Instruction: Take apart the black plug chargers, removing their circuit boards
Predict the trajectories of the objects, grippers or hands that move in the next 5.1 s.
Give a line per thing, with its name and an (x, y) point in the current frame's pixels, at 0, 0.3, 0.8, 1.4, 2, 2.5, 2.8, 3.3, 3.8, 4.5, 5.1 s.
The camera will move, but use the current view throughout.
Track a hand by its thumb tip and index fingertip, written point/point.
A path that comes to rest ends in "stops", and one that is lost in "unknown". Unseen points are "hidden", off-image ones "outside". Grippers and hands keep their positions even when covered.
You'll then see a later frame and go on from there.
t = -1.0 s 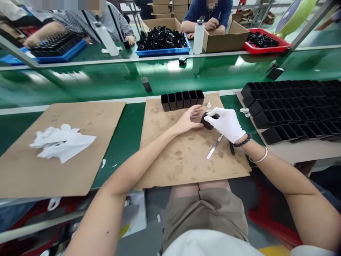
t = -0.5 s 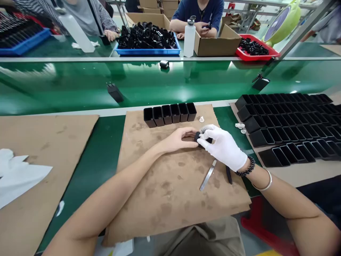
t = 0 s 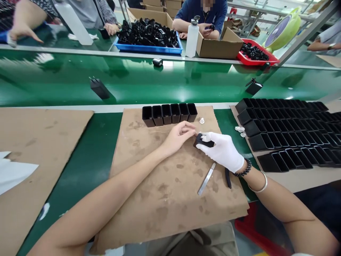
black plug charger: (203, 141) (208, 135) (209, 135) (213, 129) (218, 132) (219, 133) (217, 133) (216, 133) (216, 133) (212, 131) (217, 131)
black charger with open cap: (254, 87) (254, 87) (254, 87) (254, 87) (254, 87) (254, 87) (254, 87) (201, 86) (192, 89) (173, 88) (173, 88)
left hand: (200, 132)/(195, 130) (193, 123)/(192, 128) (193, 126)/(192, 130) (195, 129)/(195, 131) (196, 129)/(195, 132) (195, 129)/(195, 132) (195, 130)/(196, 133) (196, 136)/(197, 138) (197, 137)/(197, 139) stops
right hand: (199, 143)/(201, 142) (204, 136)/(211, 138) (204, 137)/(208, 135) (220, 125)/(210, 127) (222, 130)/(209, 133) (224, 132)/(211, 132) (215, 135)/(219, 120) (199, 85)/(203, 79) (192, 90)/(195, 85) (207, 136)/(204, 119) (214, 133)/(213, 119)

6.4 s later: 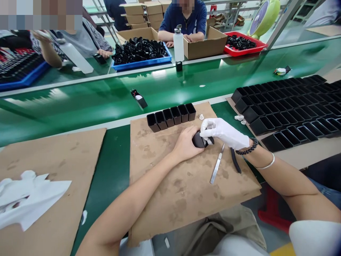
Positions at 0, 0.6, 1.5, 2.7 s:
black plug charger: (200, 139) (200, 137) (189, 128) (198, 135)
left hand: (202, 145)/(203, 134) (203, 145)/(205, 130) (204, 138)/(192, 124) (205, 149)/(204, 135)
right hand: (201, 135)/(206, 136) (203, 130)/(211, 131) (193, 138)/(201, 131) (192, 140)/(191, 128)

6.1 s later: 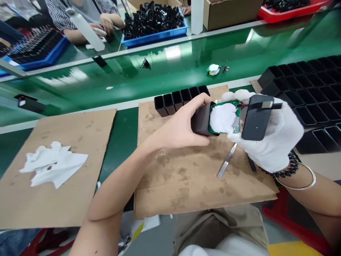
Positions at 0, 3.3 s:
black plug charger: (208, 119) (211, 127)
circuit board with plug cap: (215, 70) (142, 66)
left hand: (212, 141)/(217, 112) (217, 127)/(212, 114)
right hand: (219, 135)/(242, 98) (131, 66)/(143, 74)

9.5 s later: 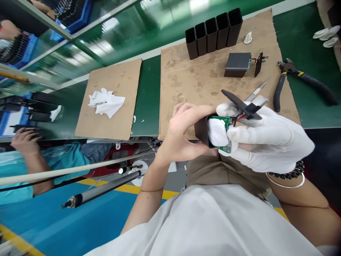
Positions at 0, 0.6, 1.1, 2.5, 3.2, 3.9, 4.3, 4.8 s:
circuit board with plug cap: hidden (216, 130) (231, 108) hidden hidden hidden hidden hidden
black charger shell: (203, 131) (213, 132) (223, 104) (213, 98) (211, 102) (213, 96) (216, 99) (210, 98)
left hand: (224, 148)/(220, 112) (218, 163)/(229, 121) (233, 118)/(227, 99) (223, 115)/(224, 99) (218, 120)/(220, 103) (216, 111)/(222, 93) (215, 113)/(221, 95) (197, 109)/(196, 94)

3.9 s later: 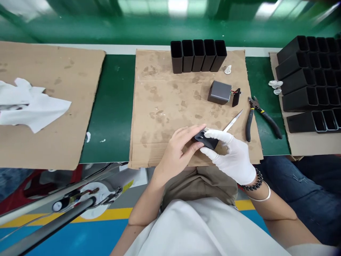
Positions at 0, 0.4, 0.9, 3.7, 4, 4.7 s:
black charger shell: (206, 140) (208, 140) (204, 145) (191, 4) stops
circuit board with plug cap: hidden hidden hidden (231, 51) (203, 123) (208, 119)
black charger shell: (176, 57) (176, 57) (176, 57) (176, 57) (176, 57) (174, 125)
left hand: (202, 143)/(209, 126) (200, 144)/(207, 126) (181, 138)/(181, 121) (181, 126)/(182, 122) (187, 78)/(166, 33) (183, 141)/(172, 113)
right hand: (203, 147)/(203, 132) (204, 147)/(198, 136) (205, 148)/(201, 142) (231, 65)/(213, 39) (208, 124)/(187, 117) (201, 124)/(194, 117)

